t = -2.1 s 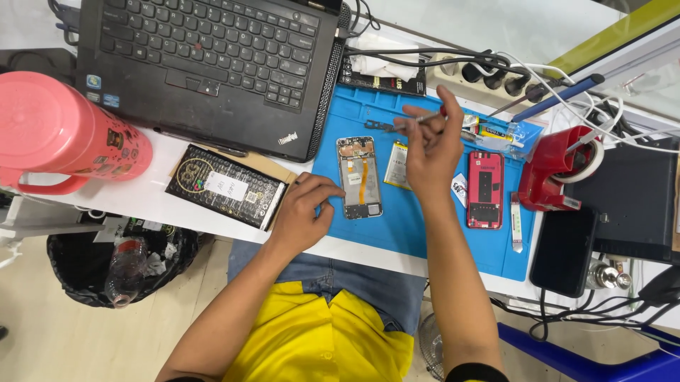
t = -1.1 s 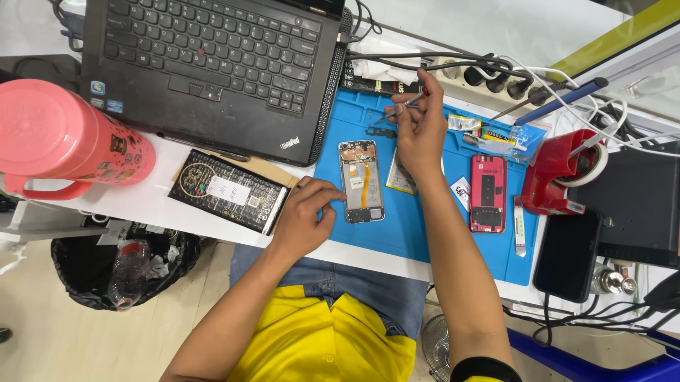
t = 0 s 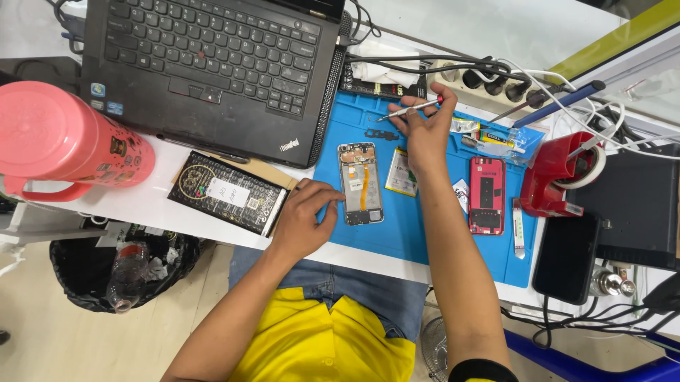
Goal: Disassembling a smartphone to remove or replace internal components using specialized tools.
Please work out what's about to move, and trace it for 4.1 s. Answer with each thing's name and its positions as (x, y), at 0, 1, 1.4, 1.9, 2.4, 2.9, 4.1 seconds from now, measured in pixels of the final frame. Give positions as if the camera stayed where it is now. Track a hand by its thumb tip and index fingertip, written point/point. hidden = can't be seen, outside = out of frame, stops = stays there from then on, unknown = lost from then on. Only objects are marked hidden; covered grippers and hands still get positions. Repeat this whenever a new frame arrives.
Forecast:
silver screwdriver with red cap: (410, 108) (398, 173) (390, 180) (389, 185) (388, 188) (403, 184) (401, 186)
left hand: (332, 200)/(344, 199) (351, 187)/(362, 180) (352, 189)/(358, 188) (345, 190)/(352, 190) (344, 189)/(348, 192) (352, 195)/(352, 195) (352, 193)/(357, 189)
right hand: (413, 113)/(434, 84) (398, 170)/(431, 139) (390, 180)/(423, 150) (386, 186)/(421, 157) (385, 189)/(419, 159) (405, 183)/(445, 155) (402, 186)/(440, 160)

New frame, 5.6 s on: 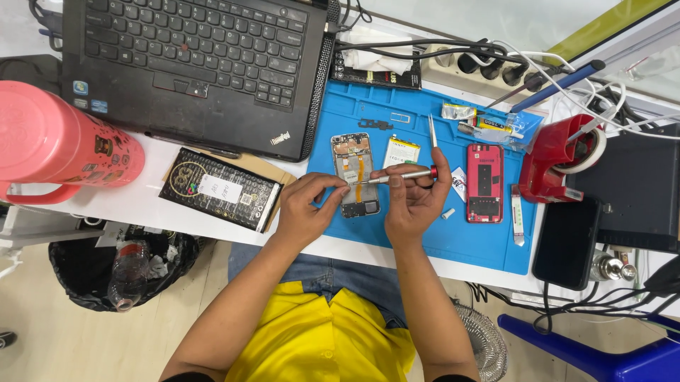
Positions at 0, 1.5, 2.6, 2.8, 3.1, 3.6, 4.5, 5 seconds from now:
silver screwdriver with red cap: (396, 177) (371, 214) hidden hidden hidden (438, 191) (447, 218) (447, 218)
left hand: (344, 184)/(347, 181) (345, 208)/(354, 213) (335, 190)/(351, 193) (335, 190)/(352, 192) (334, 189)/(350, 190) (333, 182)/(347, 176) (341, 181)/(338, 161) (360, 163)/(382, 152)
right hand: (398, 176)/(438, 151) (371, 217)/(385, 198) (360, 215)/(359, 193) (359, 213)/(365, 189) (362, 213)/(371, 187) (426, 192)/(446, 173) (368, 194)/(379, 178) (347, 203)/(357, 200)

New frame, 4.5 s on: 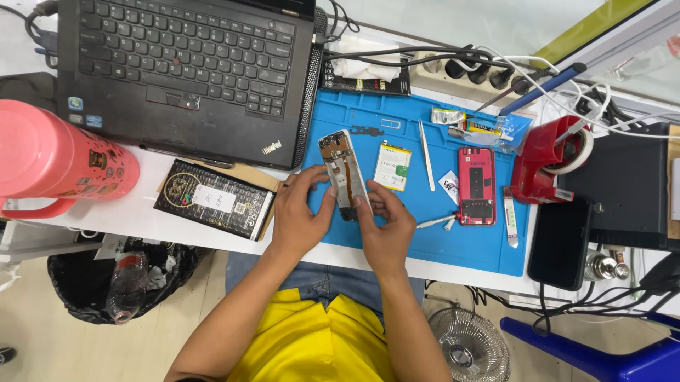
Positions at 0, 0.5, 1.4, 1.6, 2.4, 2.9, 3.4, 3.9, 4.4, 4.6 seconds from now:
white smartphone with open back: (344, 174) (349, 177) (360, 172) (360, 173) (359, 175) (354, 169) (346, 163) stops
left hand: (332, 187)/(328, 168) (347, 169)/(370, 158) (336, 138)/(386, 150) (336, 139)/(386, 151) (335, 140)/(386, 153) (327, 133)/(381, 148) (319, 131)/(377, 137) stops
right hand: (359, 200)/(370, 184) (337, 209)/(347, 206) (385, 197)/(378, 195) (385, 197)/(378, 195) (383, 200)/(377, 198) (424, 205)/(423, 197) (483, 206)/(479, 198) (499, 188)/(496, 184) (500, 173)/(495, 162) (500, 201)/(496, 194)

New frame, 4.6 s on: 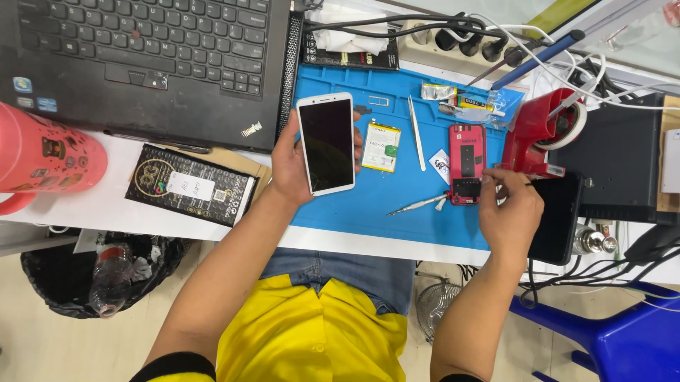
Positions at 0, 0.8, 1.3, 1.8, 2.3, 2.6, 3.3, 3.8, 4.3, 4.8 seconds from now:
white smartphone with open back: (327, 143) (323, 146) (345, 169) (348, 171) (346, 170) (342, 169) (341, 169) (339, 169) (344, 176) (345, 174)
flat metal pry tool with label: hidden (500, 187) (464, 170) (434, 146) (420, 166) (390, 184) (389, 184) (396, 179) (429, 163) (440, 162)
left hand: (296, 113)/(359, 116) (286, 114)/(355, 119) (317, 133)/(377, 152) (325, 137)/(381, 157) (322, 138)/(377, 156) (317, 139)/(371, 154) (315, 141)/(369, 154) (319, 144)/(369, 157) (332, 149)/(374, 169) (321, 147)/(373, 164)
right hand: (491, 179)/(486, 173) (506, 207)/(511, 206) (445, 166)/(457, 165) (411, 146)/(425, 146) (395, 149)/(411, 155) (376, 163)/(377, 174) (380, 166)/(377, 175) (385, 154)/(379, 163) (401, 147)/(403, 155) (420, 159)/(431, 157)

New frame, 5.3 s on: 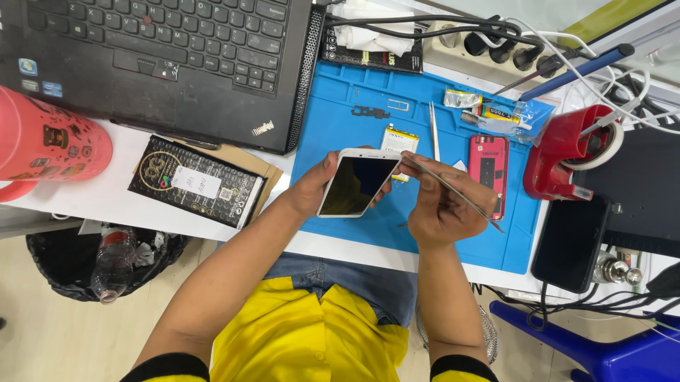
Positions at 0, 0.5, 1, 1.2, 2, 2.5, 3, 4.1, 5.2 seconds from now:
white smartphone with open back: (357, 184) (356, 180) (358, 180) (360, 180) (359, 180) (344, 163) (337, 150) (323, 144) (338, 153)
flat metal pry tool with label: (453, 192) (431, 195) (456, 168) (422, 201) (464, 157) (457, 167) (415, 197) (407, 177) (375, 207)
left hand: (331, 152)/(389, 172) (333, 155)/(387, 169) (338, 147)/(389, 167) (342, 153)/(390, 169) (338, 145)/(392, 172) (308, 122)/(382, 144) (297, 120)/(368, 119) (276, 111)/(353, 110) (298, 116)/(374, 130)
right hand: (429, 174)/(442, 176) (414, 171)/(426, 174) (438, 162)/(449, 162) (412, 174)/(417, 180) (438, 157)/(449, 157) (431, 167)/(447, 166) (395, 186)/(405, 194) (400, 191)/(401, 180) (505, 127)/(506, 118)

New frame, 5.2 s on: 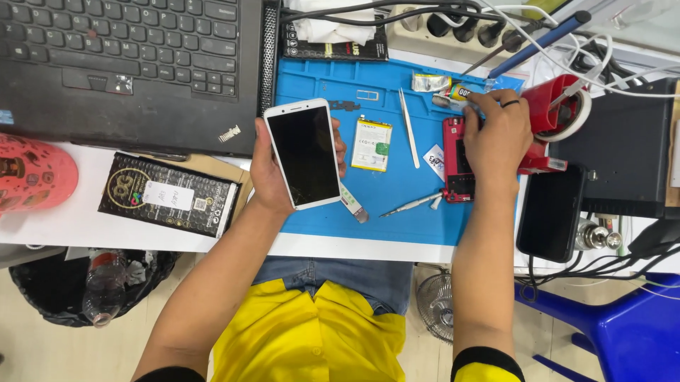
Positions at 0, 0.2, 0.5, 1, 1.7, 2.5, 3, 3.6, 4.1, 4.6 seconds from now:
white smartphone with open back: (305, 155) (305, 156) (327, 183) (327, 186) (328, 188) (327, 187) (332, 187) (333, 185) (336, 185) (333, 194)
small translucent opening pick: hidden hidden (399, 158) (367, 168) (366, 166) (367, 148) (372, 146) (375, 154) (375, 154) (406, 181)
left hand: (259, 122)/(338, 128) (259, 125)/(338, 129) (287, 149)/(360, 159) (289, 169)/(364, 164) (293, 171)/(367, 167) (307, 168)/(367, 169) (318, 166)/(369, 173) (315, 157)/(371, 163) (328, 173)/(373, 162) (307, 165)/(373, 182)
right hand: (473, 110)/(473, 100) (474, 109)/(475, 105) (396, 161)/(402, 146) (382, 172)/(367, 178) (380, 170)/(366, 175) (379, 146)/(365, 155) (384, 148)/(369, 147) (391, 150)/(373, 159) (388, 156)/(375, 168) (400, 176)/(398, 169)

